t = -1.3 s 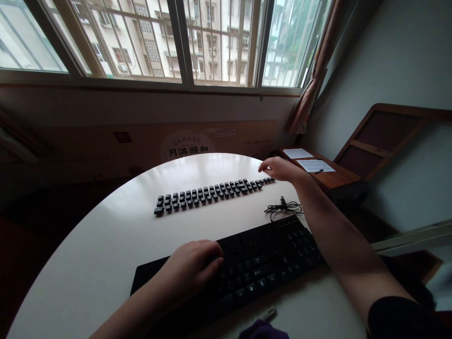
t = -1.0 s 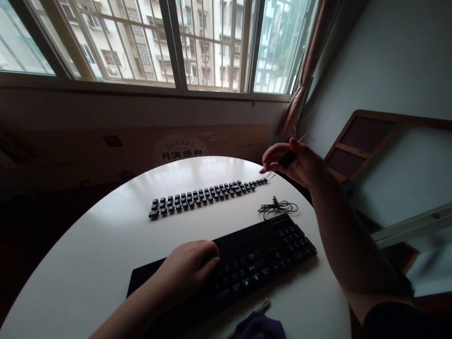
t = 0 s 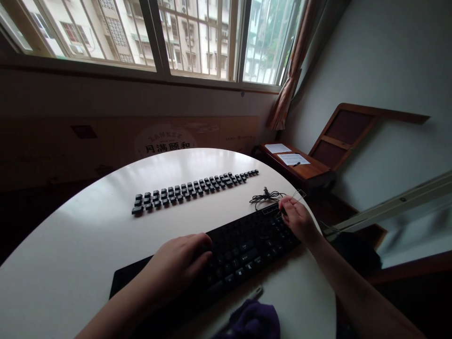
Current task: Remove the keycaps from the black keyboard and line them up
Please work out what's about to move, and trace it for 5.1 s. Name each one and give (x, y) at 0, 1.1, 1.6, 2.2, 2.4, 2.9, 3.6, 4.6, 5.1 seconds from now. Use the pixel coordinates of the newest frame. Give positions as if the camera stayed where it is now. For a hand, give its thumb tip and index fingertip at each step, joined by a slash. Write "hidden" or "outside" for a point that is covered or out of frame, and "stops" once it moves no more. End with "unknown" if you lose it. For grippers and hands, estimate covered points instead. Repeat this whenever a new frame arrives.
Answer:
wire keycap puller: (288, 206) (288, 208) (292, 206) (228, 245) (229, 243) (229, 222) (223, 258) hidden hidden
black keycap: hidden (283, 216) (283, 212) (228, 231) (200, 240) (205, 240) (205, 252) (253, 181) (249, 179)
left hand: (208, 254)/(211, 252) (207, 255)/(209, 255) (207, 258)/(208, 258) (207, 245)/(208, 248) (207, 244)/(205, 251) (211, 250)/(205, 255) (219, 264)/(216, 272) (212, 245)/(214, 260) (214, 250)/(214, 261)
right hand: (282, 199)/(281, 209) (283, 203)/(282, 213) (290, 198)/(286, 207) (208, 254)/(206, 259) (212, 252)/(211, 255) (218, 227)/(212, 227) (211, 259)/(203, 256) (255, 182)/(252, 179) (252, 181)/(249, 179)

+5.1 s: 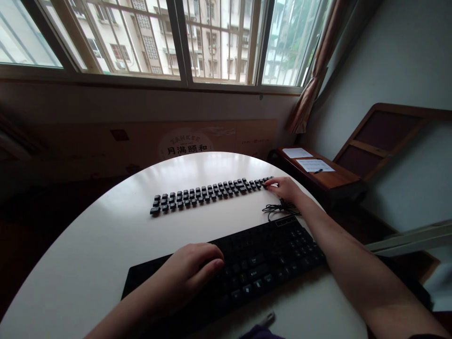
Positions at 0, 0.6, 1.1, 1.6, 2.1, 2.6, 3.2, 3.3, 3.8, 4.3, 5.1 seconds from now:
wire keycap puller: hidden hidden hidden hidden hidden hidden (334, 194) (327, 209) (314, 219) (312, 214) (305, 223)
right hand: (268, 187)/(264, 185) (268, 185)/(263, 182) (268, 187)/(262, 184) (269, 186)/(263, 183) (267, 185)/(261, 184) (268, 182)/(262, 181) (354, 171)/(316, 184) (327, 195)/(308, 200) (309, 210)/(306, 223) (304, 206)/(302, 219) (297, 218)/(296, 228)

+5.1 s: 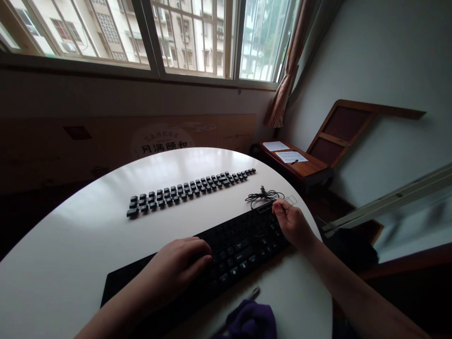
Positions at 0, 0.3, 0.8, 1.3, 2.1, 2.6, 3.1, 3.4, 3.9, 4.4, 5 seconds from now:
wire keycap puller: (282, 208) (289, 204) (294, 205) (229, 259) (213, 261) hidden hidden hidden hidden hidden (278, 193)
black keycap: hidden (280, 213) (285, 214) (200, 251) (243, 187) (256, 168) (251, 178) stops
left hand: (210, 257)/(210, 264) (209, 258)/(210, 264) (211, 259)/(210, 264) (208, 258)/(209, 258) (208, 245)/(212, 254) (197, 234)/(188, 257) (198, 235)/(187, 259) (199, 236)/(187, 259) (199, 237)/(188, 260) (200, 237)/(188, 261) (206, 243)/(193, 262)
right hand: (275, 205)/(275, 214) (282, 200)/(280, 212) (287, 198)/(285, 209) (216, 267)/(218, 269) (206, 248)/(196, 247) (255, 172)/(252, 170) (253, 180)/(249, 175) (253, 180)/(250, 179) (251, 178)/(248, 176) (253, 176)/(247, 173) (284, 174)/(261, 185)

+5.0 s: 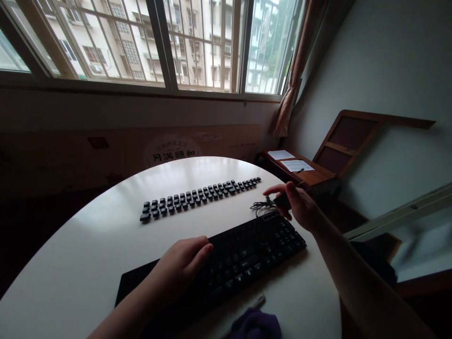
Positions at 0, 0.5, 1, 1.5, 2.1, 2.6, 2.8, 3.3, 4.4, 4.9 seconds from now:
wire keycap puller: (282, 200) (300, 208) (296, 210) (292, 212) (298, 212) (302, 212) (303, 212) (255, 241) (227, 231) (218, 258)
black keycap: hidden hidden hidden hidden (289, 220) (288, 220) (288, 220) (229, 237) (203, 240) (224, 204)
left hand: (214, 246)/(202, 263) (216, 248)/(206, 264) (216, 249)/(209, 262) (216, 251)/(208, 263) (216, 254)/(208, 265) (217, 254)/(208, 265) (217, 254)/(208, 265) (216, 255)/(214, 254) (208, 241)/(211, 250) (211, 246)/(221, 250)
right hand: (289, 181)/(266, 192) (293, 203)/(290, 211) unknown

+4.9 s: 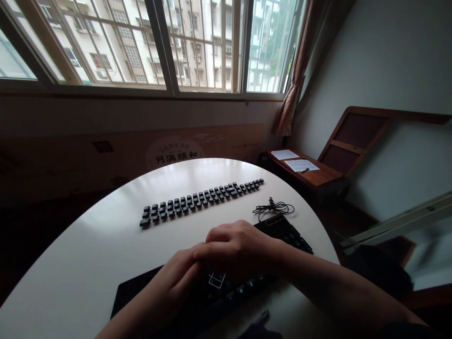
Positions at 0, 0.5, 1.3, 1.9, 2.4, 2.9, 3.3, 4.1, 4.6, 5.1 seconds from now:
wire keycap puller: (218, 271) hidden hidden hidden (289, 171) (309, 221) (313, 220) (309, 222) (303, 229) (313, 226)
black keycap: (224, 211) (243, 180) (262, 185) stops
left hand: (210, 259)/(221, 261) (204, 248)/(198, 266) (206, 247)/(197, 271) (209, 251)/(205, 271) (212, 255)/(207, 268) (211, 259)/(211, 259) (212, 268)/(217, 249) stops
right hand: (209, 263)/(196, 257) (245, 187)/(240, 182) (264, 188)/(259, 183) (263, 186)/(260, 184) (287, 160)/(274, 163) (300, 219)/(298, 211) (307, 214)/(307, 222) (304, 215)/(304, 225) (293, 225)/(296, 232) (306, 223)/(305, 229)

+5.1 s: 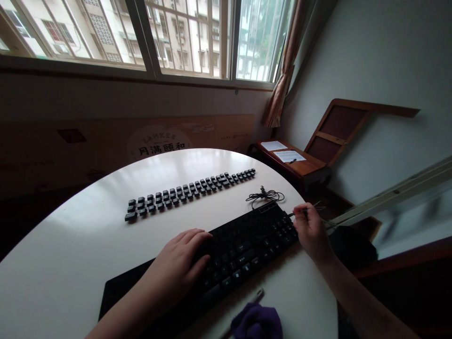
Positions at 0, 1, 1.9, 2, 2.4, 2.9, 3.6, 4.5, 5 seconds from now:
wire keycap puller: (302, 211) hidden (224, 265) (240, 255) (236, 261) hidden hidden hidden (282, 167)
black keycap: (286, 218) hidden (198, 240) (199, 237) (209, 250) (217, 223) (257, 174) stops
left hand: (207, 256)/(213, 239) (207, 256)/(212, 240) (193, 245)/(192, 257) (194, 243)/(193, 256) (208, 254)/(202, 269) (193, 240)/(186, 262) (198, 239)/(186, 261) (198, 238)/(185, 261) (172, 228)/(154, 253)

